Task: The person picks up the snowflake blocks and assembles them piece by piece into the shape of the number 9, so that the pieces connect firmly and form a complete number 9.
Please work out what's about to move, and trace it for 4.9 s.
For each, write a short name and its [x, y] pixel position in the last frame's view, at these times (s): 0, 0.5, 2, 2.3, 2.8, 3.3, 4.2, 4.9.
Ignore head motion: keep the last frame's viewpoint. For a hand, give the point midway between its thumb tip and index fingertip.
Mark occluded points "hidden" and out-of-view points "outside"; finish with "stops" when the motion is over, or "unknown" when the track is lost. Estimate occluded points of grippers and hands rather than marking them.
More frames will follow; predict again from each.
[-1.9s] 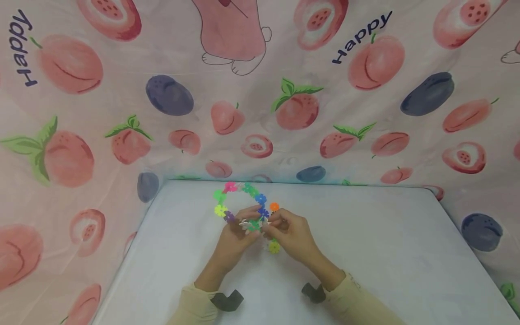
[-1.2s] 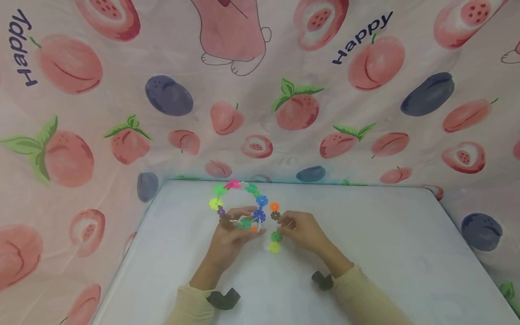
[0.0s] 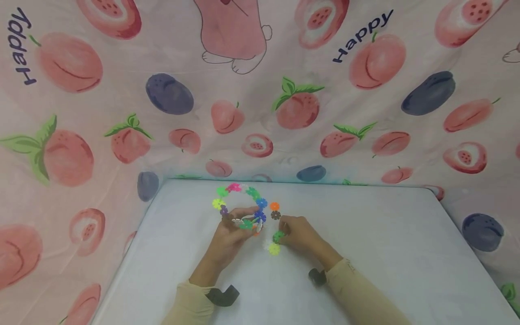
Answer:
multicolored snowflake block assembly: [240, 206] [236, 206] [233, 208] [232, 209] [231, 210] [230, 212] [233, 212] [229, 210]
green snowflake block: [278, 237] [274, 235] [263, 226] [264, 226] [263, 226] stops
right hand: [280, 237] [276, 232] [268, 227] [269, 228] [269, 227] [268, 225] stops

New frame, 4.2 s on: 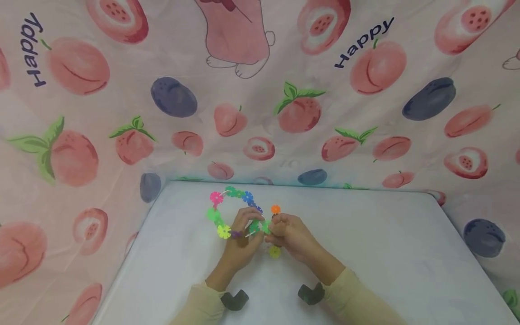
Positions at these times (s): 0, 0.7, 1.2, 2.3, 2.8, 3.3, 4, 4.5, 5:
green snowflake block: [266, 227] [264, 224] [263, 224] [261, 222] stops
brown snowflake block: hidden [278, 241] [278, 241] [279, 239] [274, 227] [272, 226] [268, 224] stops
right hand: [271, 228] [270, 225] [278, 226] [280, 235] [277, 229] [276, 230] [271, 230] stops

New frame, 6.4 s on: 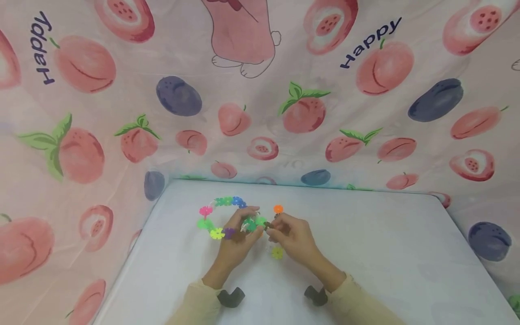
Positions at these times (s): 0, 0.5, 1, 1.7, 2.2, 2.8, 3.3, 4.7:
multicolored snowflake block assembly: [228, 218] [221, 219] [222, 218] [221, 221] [222, 221] [223, 222] [222, 224] [222, 229]
green snowflake block: [261, 221] [251, 220] [253, 220] [252, 219] [250, 219] hidden hidden [252, 222]
brown snowflake block: [279, 217] [279, 217] [278, 216] [272, 220] [270, 224] [270, 227] [270, 224] [266, 227]
right hand: [269, 231] [280, 220] [280, 220] [276, 220] [272, 225] stops

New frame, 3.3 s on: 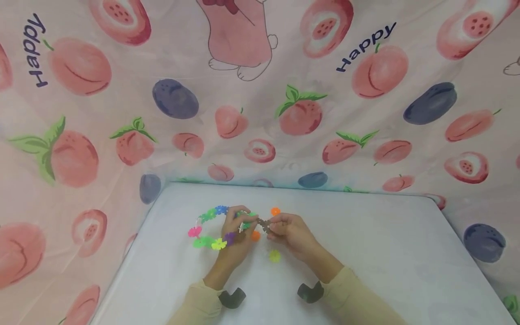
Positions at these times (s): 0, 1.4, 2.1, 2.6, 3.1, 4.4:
multicolored snowflake block assembly: [219, 227] [218, 233] [218, 233] [220, 236] stops
brown snowflake block: [267, 227] [263, 230] [265, 231] [268, 228] [270, 232] [264, 217]
orange snowflake block: [275, 211] [275, 211] [274, 211] [275, 211] [277, 215] [273, 225]
right hand: [270, 226] [268, 227] [277, 214] [279, 209] [280, 215] [276, 230]

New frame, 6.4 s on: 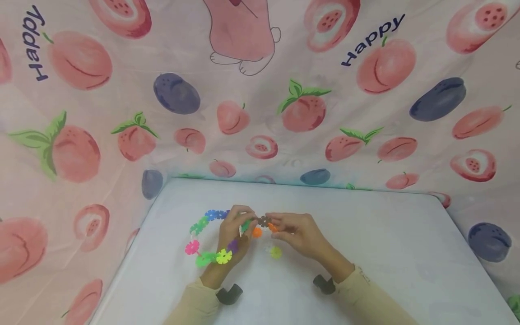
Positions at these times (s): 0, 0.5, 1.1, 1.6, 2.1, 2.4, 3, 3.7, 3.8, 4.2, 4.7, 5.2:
green snowflake block: [247, 224] [248, 226] [250, 221] [250, 220] [248, 218] [247, 219] [244, 220] [243, 222] [243, 222] [244, 224] [243, 223] [236, 221]
brown snowflake block: [263, 221] [263, 223] [267, 220] [267, 216] [265, 217] [265, 217] [261, 217] [259, 216] [259, 216] [261, 218] [259, 219] [252, 215]
orange snowflake block: [272, 227] [272, 227] [275, 224] [276, 221] [272, 223] [271, 224] [268, 223] [267, 221] [268, 221] [269, 222] [267, 225] [261, 220]
yellow snowflake block: [275, 252] [275, 252] [275, 252] [275, 252] [275, 252] [275, 252] [275, 238] [275, 227] [276, 226] [275, 228] [273, 231] [268, 226]
left hand: [259, 218] [259, 220] [260, 221] [258, 217] [257, 216] [257, 217] [254, 215] [253, 216] [254, 216] [255, 217] [254, 218] [247, 215]
right hand: [275, 236] [274, 237] [275, 230] [279, 226] [279, 243] [278, 252] [278, 237] [278, 226] stops

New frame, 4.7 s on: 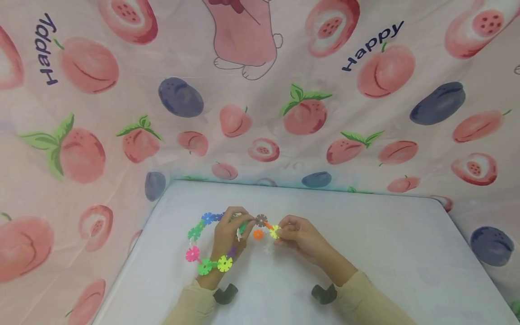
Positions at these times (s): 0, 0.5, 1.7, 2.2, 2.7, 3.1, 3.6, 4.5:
green snowflake block: [245, 225] [238, 222] stops
brown snowflake block: [261, 220] [254, 217] stops
orange snowflake block: [269, 227] [262, 221] [260, 222] [257, 222] [257, 221] stops
yellow snowflake block: [275, 232] [270, 228] [268, 228] [264, 226] [264, 226] stops
white snowflake block: [269, 250] [269, 250] [271, 248] [279, 235] [277, 232] stops
left hand: [255, 219] [249, 216] stops
right hand: [278, 232] [278, 232] [272, 246] [279, 233] stops

